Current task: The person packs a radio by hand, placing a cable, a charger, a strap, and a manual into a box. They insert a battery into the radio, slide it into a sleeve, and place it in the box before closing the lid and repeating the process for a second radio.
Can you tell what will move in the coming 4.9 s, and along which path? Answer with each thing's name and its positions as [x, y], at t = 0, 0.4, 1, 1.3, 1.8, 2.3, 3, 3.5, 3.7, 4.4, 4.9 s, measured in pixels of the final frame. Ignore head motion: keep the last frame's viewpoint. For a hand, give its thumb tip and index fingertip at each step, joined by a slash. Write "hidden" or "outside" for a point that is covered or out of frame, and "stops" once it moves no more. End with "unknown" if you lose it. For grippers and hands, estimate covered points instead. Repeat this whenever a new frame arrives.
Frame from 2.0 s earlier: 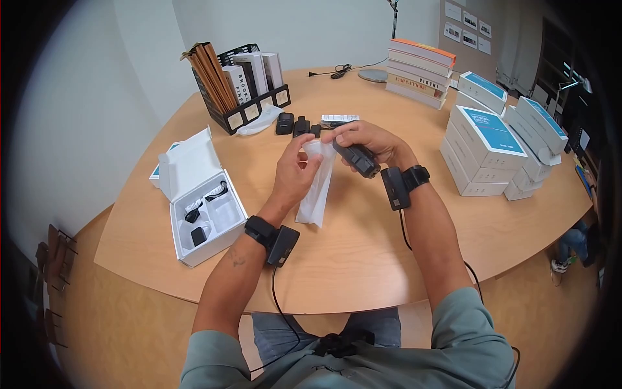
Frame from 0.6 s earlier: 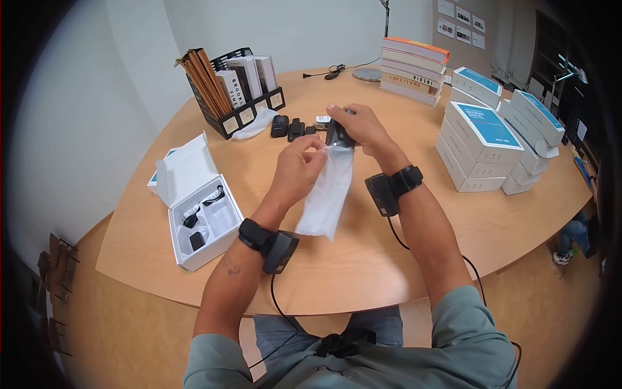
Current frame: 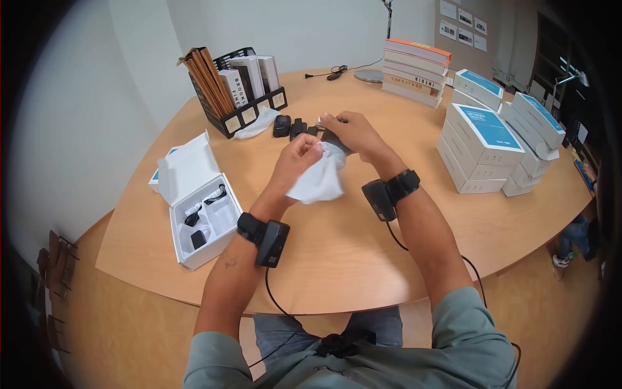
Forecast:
black handheld radio: [335, 143] [332, 144] [331, 145] [328, 143] [325, 137] [316, 144] [305, 167] [312, 147] [309, 150] [318, 176] [309, 179]
translucent white sleeve: [319, 177] [308, 175] [314, 186] [313, 184] [317, 178] [320, 181] [313, 187] [314, 156] [312, 159] [319, 169] [310, 173]
left hand: [321, 145]/[322, 147] [315, 145]/[315, 146] [311, 149]/[314, 146] [310, 146]/[314, 139] [327, 148]/[311, 131] [329, 146]/[309, 127] [296, 137]/[300, 141] [311, 142]/[326, 140] [320, 150]/[321, 141] [318, 159]/[327, 157] [300, 148]/[334, 156]
right hand: [322, 114]/[327, 131] [328, 108]/[327, 129] [326, 111]/[330, 129] [325, 111]/[330, 127] [316, 112]/[329, 119] [312, 114]/[313, 126] [293, 168]/[288, 137] [307, 129]/[315, 104] [307, 130]/[305, 107] [313, 117]/[322, 123] [315, 147]/[310, 149]

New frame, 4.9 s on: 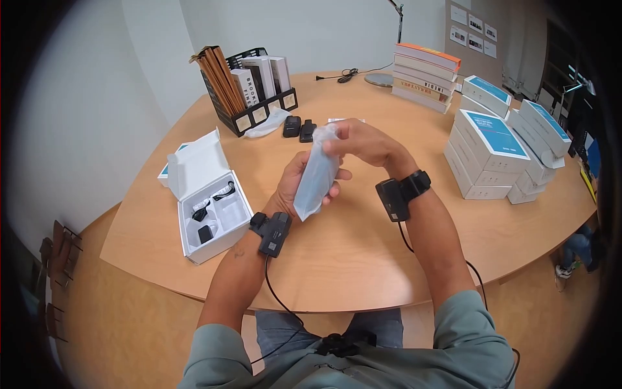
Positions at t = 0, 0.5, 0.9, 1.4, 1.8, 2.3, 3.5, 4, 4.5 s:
black handheld radio: [317, 179] [296, 176] [223, 185] [229, 208] [229, 212] [235, 213] [235, 210] [235, 210] hidden
translucent white sleeve: [318, 173] [296, 174] [222, 184] [229, 206] [228, 210] [235, 212] [234, 210] [234, 210] hidden
white and blue cardboard box: [213, 212] [213, 212] [213, 212] [213, 212] [217, 217] [221, 215] [214, 216] [211, 221] [205, 225]
left hand: [309, 148]/[343, 157] [309, 168]/[289, 123] [222, 160]/[230, 157] [177, 183]/[166, 176] [187, 195]/[181, 186] [188, 197]/[183, 187] [163, 181]/[165, 165] [182, 229]/[175, 199] [176, 262]/[171, 226]
right hand: [324, 148]/[319, 150] [297, 124]/[290, 130] [221, 177]/[222, 168] [224, 198]/[231, 188] [219, 198]/[230, 191] [219, 201]/[236, 198] [217, 153]/[228, 146] [240, 200]/[232, 178] [248, 203]/[240, 187]

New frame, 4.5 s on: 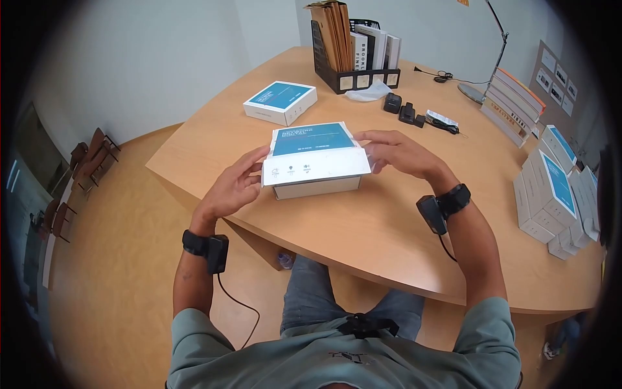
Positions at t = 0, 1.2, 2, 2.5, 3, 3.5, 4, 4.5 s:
white and blue cardboard box: [315, 159] [314, 168] [312, 171] [310, 176] [308, 179] [302, 183] [316, 167] [321, 167]
left hand: [265, 186]/[270, 148] [271, 185]/[273, 188] [276, 215]/[277, 188] [274, 208]/[274, 201] [293, 234]/[282, 207] [304, 240]/[287, 212] [336, 223]/[326, 194] [320, 221]/[317, 174]
right hand: [368, 152]/[356, 136] [360, 180]/[357, 158] [361, 182]/[354, 160] [355, 183]/[351, 164] [360, 181]/[353, 163] [338, 198]/[342, 164] [344, 222]/[344, 177] [344, 218]/[337, 183]

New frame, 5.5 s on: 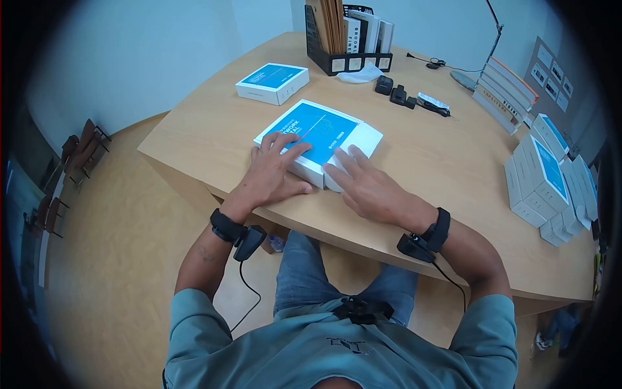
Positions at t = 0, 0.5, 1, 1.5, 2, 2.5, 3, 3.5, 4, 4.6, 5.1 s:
white and blue cardboard box: [316, 141] [317, 142] [318, 143] [327, 133] [331, 126] [330, 124] [331, 116] [339, 117] [338, 118] [333, 116] [324, 118]
left hand: [308, 191]/[307, 148] [308, 194]/[306, 148] [328, 191]/[306, 146] [314, 183]/[291, 129] [303, 152]/[286, 110] [301, 148]/[287, 109] [307, 137]/[283, 93] [310, 141]/[280, 89] [307, 144]/[277, 88] [296, 129]/[286, 96] [289, 127]/[280, 97]
right hand: [346, 195]/[329, 166] [342, 197]/[331, 162] [371, 143]/[358, 125] [374, 120]/[367, 110] [386, 117]/[375, 101] [387, 107]/[380, 102] [370, 118]/[370, 85] [303, 131]/[282, 120] [301, 122]/[279, 120] [365, 63]/[358, 59] [373, 99]/[359, 106]

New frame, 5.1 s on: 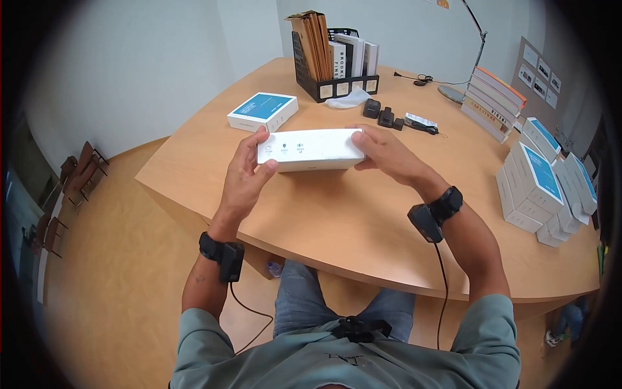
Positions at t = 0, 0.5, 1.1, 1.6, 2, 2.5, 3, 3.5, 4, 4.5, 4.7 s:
white and blue cardboard box: [310, 150] [370, 153] [546, 156] [544, 165] stops
white and blue cardboard box: [262, 112] [262, 112] [262, 112] [262, 112] [262, 112] [264, 112] [322, 145] [329, 147] [331, 143] [332, 150] [335, 148]
left hand: [275, 162]/[266, 133] [347, 172]/[334, 137] [544, 177]/[543, 147] [543, 187]/[542, 157] [503, 172]/[506, 135] [279, 135]/[270, 111] [313, 167]/[313, 131] [316, 169]/[308, 143] [312, 166]/[297, 149] [306, 168]/[296, 147] [321, 191]/[322, 135]
right hand: [354, 130]/[343, 136] [411, 171]/[409, 146] [567, 186]/[568, 169] [565, 191]/[567, 184] [568, 191]/[575, 183] [417, 143]/[410, 137] [359, 138]/[355, 146] [360, 135]/[356, 150] [360, 136]/[356, 150] [362, 141]/[358, 147] [365, 132]/[355, 138]

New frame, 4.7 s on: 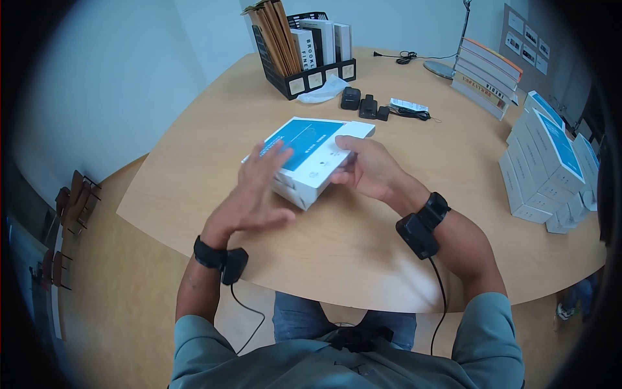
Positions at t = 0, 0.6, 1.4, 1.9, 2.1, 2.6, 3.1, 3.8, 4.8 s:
white and blue cardboard box: [307, 159] [281, 186] [271, 180] [273, 175] [278, 174] stops
bagged cable and black strap: [410, 109] [410, 109] [410, 109] [410, 109] [410, 109] [402, 107] [424, 107] [413, 120] [254, 151]
left hand: [294, 218]/[286, 151] [206, 107]/[212, 116] [218, 123]/[210, 112] [203, 133]/[222, 136] [217, 134]/[234, 133] [223, 133]/[234, 133] [225, 131]/[240, 132] [227, 131]/[241, 132] [227, 131]/[237, 140]
right hand: [339, 138]/[329, 146] [335, 173]/[337, 163] [318, 206]/[315, 199] [319, 204]/[311, 190] [357, 154]/[348, 142] [411, 114]/[408, 97] [431, 115]/[433, 114] [427, 130]/[429, 126] [277, 145]/[273, 140]

